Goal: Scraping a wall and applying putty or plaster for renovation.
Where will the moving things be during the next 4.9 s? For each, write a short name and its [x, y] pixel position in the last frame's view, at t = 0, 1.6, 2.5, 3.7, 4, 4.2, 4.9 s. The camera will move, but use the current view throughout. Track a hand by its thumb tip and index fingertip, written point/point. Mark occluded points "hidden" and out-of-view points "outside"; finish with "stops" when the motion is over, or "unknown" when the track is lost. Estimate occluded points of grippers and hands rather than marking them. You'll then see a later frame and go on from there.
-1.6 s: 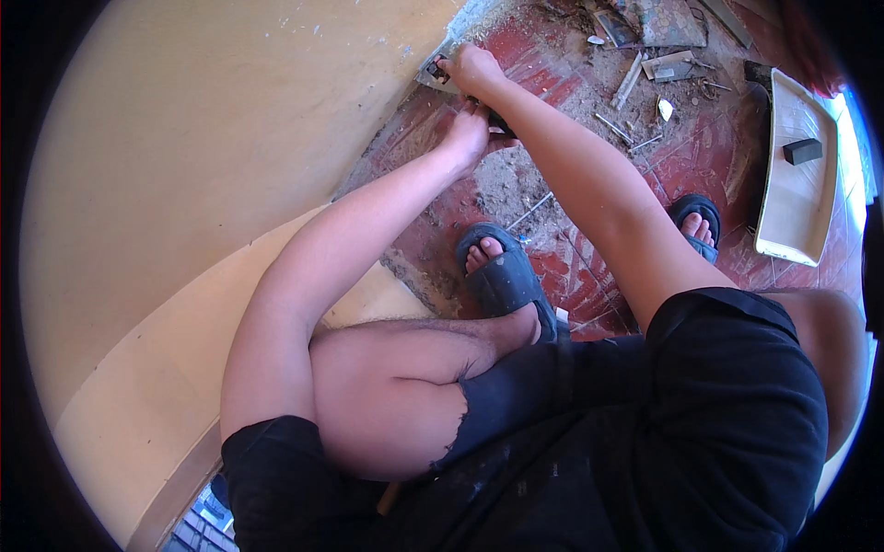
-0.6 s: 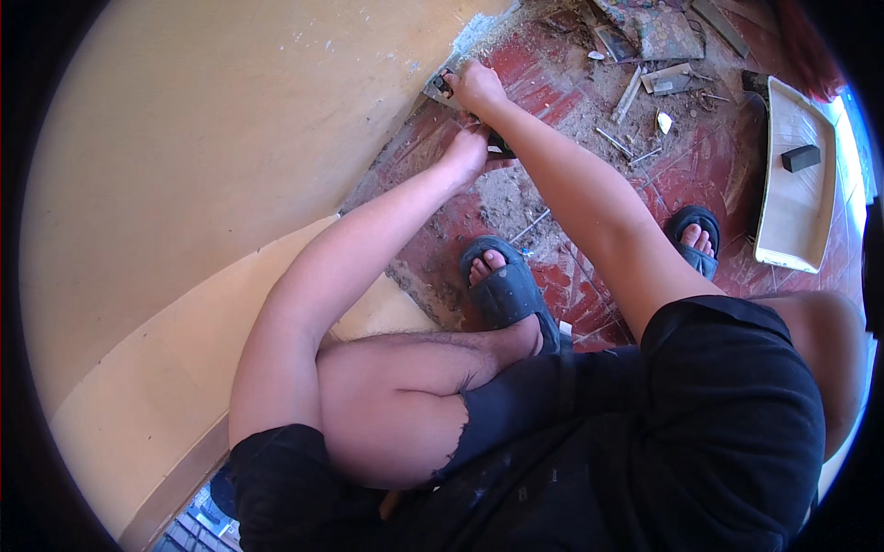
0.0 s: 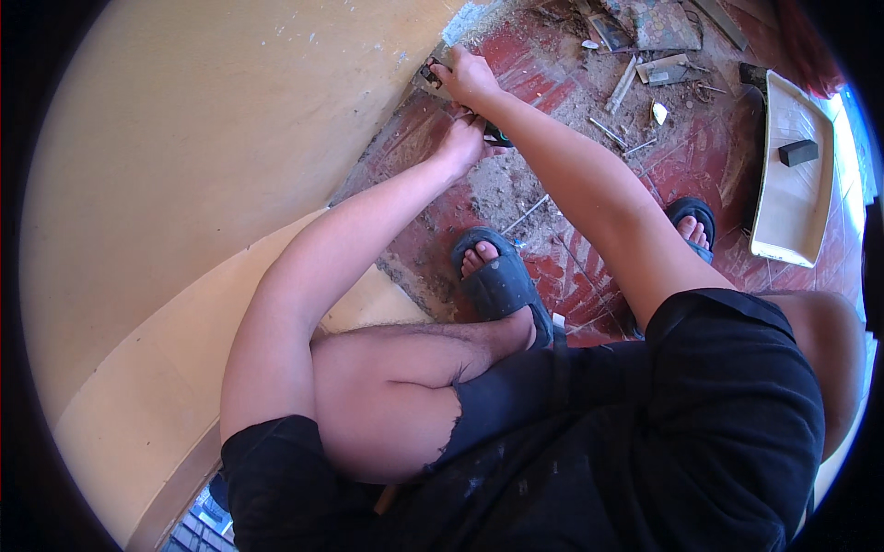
putty knife with green and black handle: [460, 102] [593, 70] [560, 43] [527, 79] [588, 101] [531, 86] [480, 85]
left hand: [485, 110]/[493, 111] [521, 44]/[534, 50] [484, 81]/[480, 76] [466, 120]/[448, 136] [480, 162]/[467, 156] [453, 142]/[448, 137] [447, 122]/[430, 101]
right hand: [430, 65]/[452, 61] [576, 69]/[565, 52] [527, 55]/[526, 30] [503, 100]/[492, 82] [565, 96]/[555, 66] [499, 77]/[513, 59] [454, 61]/[482, 58]

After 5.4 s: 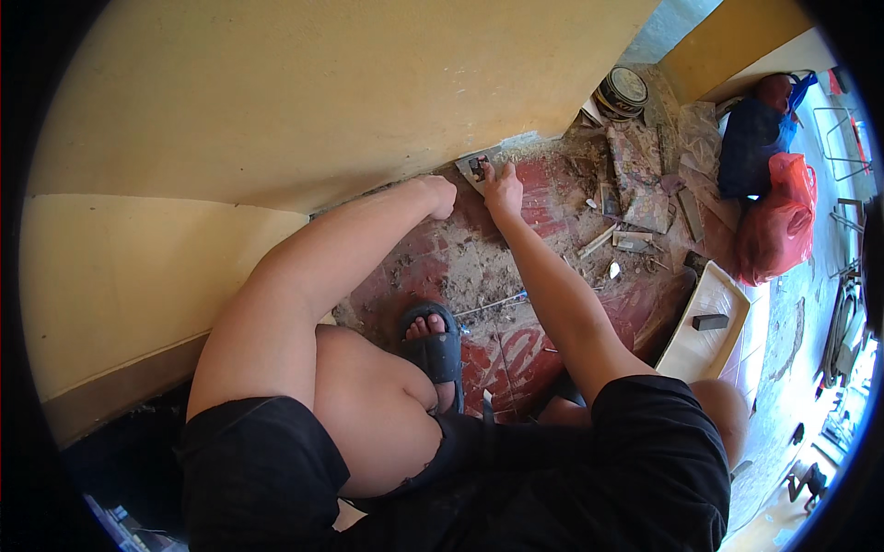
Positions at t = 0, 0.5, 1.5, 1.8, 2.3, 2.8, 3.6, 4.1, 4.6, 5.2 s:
putty knife with green and black handle: [489, 190] [489, 190] [478, 197] [485, 214] [468, 200] [449, 212] [431, 209] [457, 207] [480, 193] [478, 211]
left hand: [448, 211]/[439, 202] [446, 214]/[434, 206] [440, 216]/[428, 205] [452, 205]/[439, 204] [472, 200]/[468, 216] [449, 219]/[440, 231] [432, 213]/[424, 228] [453, 211]/[446, 224] [487, 203]/[483, 213] [448, 172]/[442, 173]
right hand: [487, 164]/[501, 172] [488, 163]/[501, 171] [470, 168]/[486, 174] [483, 187]/[500, 193] [483, 173]/[504, 181] [478, 154]/[512, 136] [460, 158]/[483, 150] [515, 164]/[516, 159] [508, 169]/[497, 174] [483, 178]/[478, 186]

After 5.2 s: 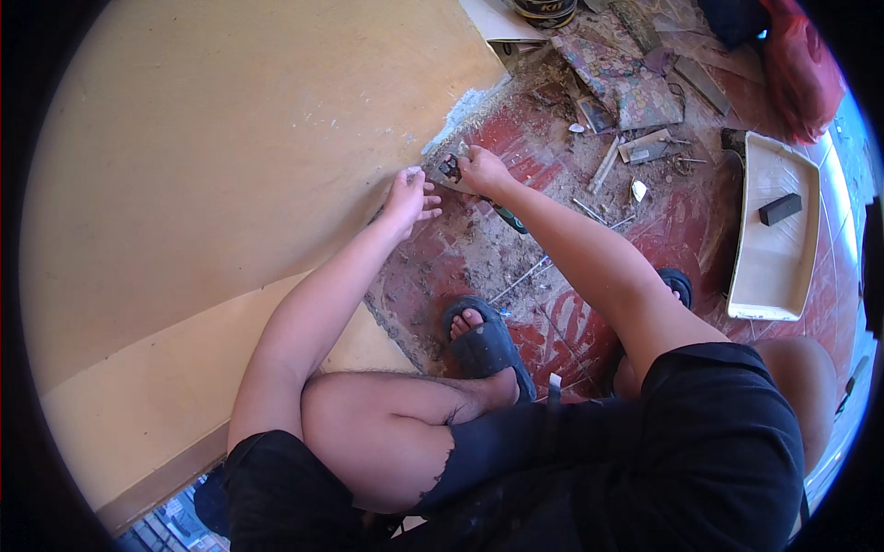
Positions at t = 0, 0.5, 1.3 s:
putty knife with green and black handle: [475, 192] [469, 174] [477, 203]
left hand: [423, 171]/[425, 173] [430, 185]/[429, 185] [421, 234]/[407, 242]

